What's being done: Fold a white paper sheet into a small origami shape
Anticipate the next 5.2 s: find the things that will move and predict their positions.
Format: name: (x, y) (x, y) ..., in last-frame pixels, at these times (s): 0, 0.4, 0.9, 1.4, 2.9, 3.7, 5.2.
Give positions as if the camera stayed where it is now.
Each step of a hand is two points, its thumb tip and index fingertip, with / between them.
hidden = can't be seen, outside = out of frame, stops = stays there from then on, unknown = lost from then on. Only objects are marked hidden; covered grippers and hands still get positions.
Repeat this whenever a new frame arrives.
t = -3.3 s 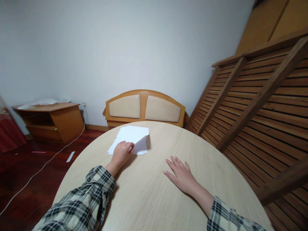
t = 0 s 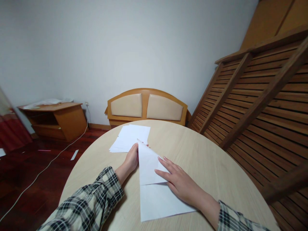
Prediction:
white paper sheet: (156, 181) (157, 181) (166, 194) (166, 196) (164, 198) (164, 199) (160, 207)
left hand: (141, 142)/(144, 144) (146, 146)/(146, 144) (158, 154)/(157, 151) (159, 156)/(158, 150) (153, 149)/(154, 149) (153, 149)/(154, 149) (156, 154)/(156, 159)
right hand: (170, 180)/(155, 171) (167, 186)/(157, 173) (168, 163)/(163, 168) (166, 166)/(162, 170) (164, 173)/(163, 176) (163, 175)/(164, 177) (155, 163)/(160, 174)

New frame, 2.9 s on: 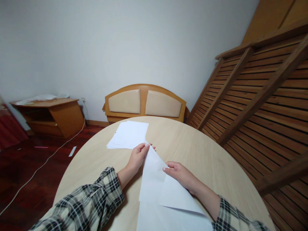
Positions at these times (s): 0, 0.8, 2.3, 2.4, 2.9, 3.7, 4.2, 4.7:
white paper sheet: (162, 192) (161, 194) (158, 202) (157, 202) (159, 204) stops
left hand: (151, 145)/(152, 145) (151, 145)/(152, 145) (153, 151)/(154, 155) (153, 151)/(154, 155) (154, 149)/(156, 153) (151, 147)/(154, 153) (156, 155)/(157, 161) (155, 153)/(156, 159)
right hand: (162, 168)/(161, 172) (160, 171)/(162, 172) (153, 159)/(157, 170) (153, 160)/(157, 170) stops

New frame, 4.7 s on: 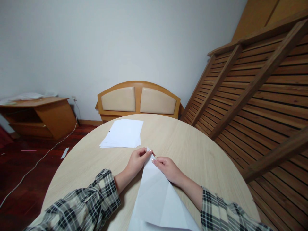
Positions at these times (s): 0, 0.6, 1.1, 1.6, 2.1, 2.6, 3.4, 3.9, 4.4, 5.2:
white paper sheet: (158, 201) (158, 202) (158, 202) (157, 202) (160, 194) (161, 187) (160, 185) (160, 188) (160, 189) (158, 192)
left hand: (153, 150)/(154, 156) (152, 150)/(152, 155) (151, 149)/(152, 154) (148, 145)/(152, 152) (157, 160)/(153, 165) (153, 156)/(150, 160) (151, 154)/(148, 158) (153, 155)/(149, 159) (154, 157)/(149, 162) (156, 161)/(150, 164)
right hand: (151, 160)/(156, 170) (151, 160)/(157, 170) (151, 161)/(157, 170) (151, 161)/(158, 170) (161, 152)/(165, 162) (162, 151)/(162, 157) (161, 154)/(161, 159) (163, 153)/(160, 157) (163, 152)/(163, 159) (165, 151)/(163, 155)

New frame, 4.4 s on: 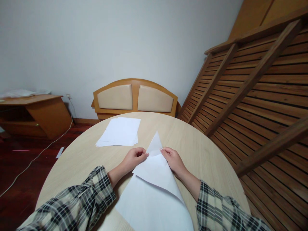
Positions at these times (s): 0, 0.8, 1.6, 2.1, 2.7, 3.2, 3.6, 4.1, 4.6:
white paper sheet: (155, 185) (154, 187) (153, 190) (153, 193) (151, 197) (151, 196) (157, 183) (157, 182) (161, 176)
left hand: (150, 154)/(145, 159) (152, 157)/(146, 161) (152, 159)/(148, 163) (153, 161)/(149, 166) (154, 162)/(150, 167) (154, 162)/(151, 167) (150, 151)/(147, 156) (149, 151)/(147, 154) (151, 154)/(148, 159)
right hand: (159, 149)/(159, 155) (161, 147)/(159, 151) (163, 146)/(161, 151) (165, 145)/(164, 151) (166, 143)/(165, 146) (168, 140)/(167, 145) (159, 148)/(158, 155) (159, 149)/(159, 158) (165, 145)/(164, 152)

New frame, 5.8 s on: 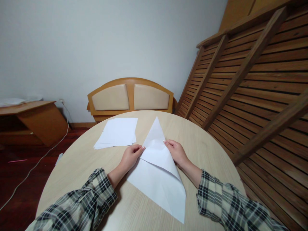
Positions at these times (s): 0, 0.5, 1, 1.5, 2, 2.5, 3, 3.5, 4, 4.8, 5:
white paper sheet: (159, 166) (159, 172) (159, 174) (158, 176) (157, 179) (156, 180) (155, 181) (156, 163) (155, 161) (155, 161) (156, 165)
left hand: (145, 148)/(144, 153) (147, 150)/(146, 155) (147, 152)/(147, 157) (149, 153)/(147, 159) (150, 155)/(147, 162) (150, 157)/(148, 163) (151, 157)/(148, 163) (142, 146)/(143, 150) (141, 145)/(142, 148) (142, 146)/(142, 149) (143, 147)/(143, 151)
right hand: (163, 142)/(161, 146) (164, 141)/(163, 146) (165, 140)/(163, 144) (167, 138)/(165, 143) (169, 137)/(168, 142) (171, 136)/(172, 143) (174, 135)/(173, 140) (168, 137)/(165, 142) (164, 141)/(161, 147) (163, 144)/(161, 146) (163, 143)/(161, 147)

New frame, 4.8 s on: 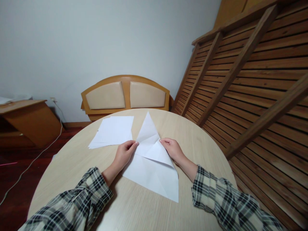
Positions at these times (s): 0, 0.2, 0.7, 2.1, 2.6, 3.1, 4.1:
white paper sheet: (152, 158) (153, 162) (153, 162) (146, 153) (146, 151) (145, 148) (143, 144)
left hand: (138, 144)/(138, 146) (140, 145)/(139, 149) (140, 145)/(139, 150) (135, 140)/(134, 143) (134, 140)/(133, 141) (132, 139)/(132, 140) (129, 138)/(130, 140)
right hand: (159, 141)/(158, 143) (159, 140)/(158, 144) (159, 140)/(157, 144) (157, 144)/(159, 150) (157, 145)/(158, 150) (158, 145)/(159, 149) (159, 144)/(161, 148)

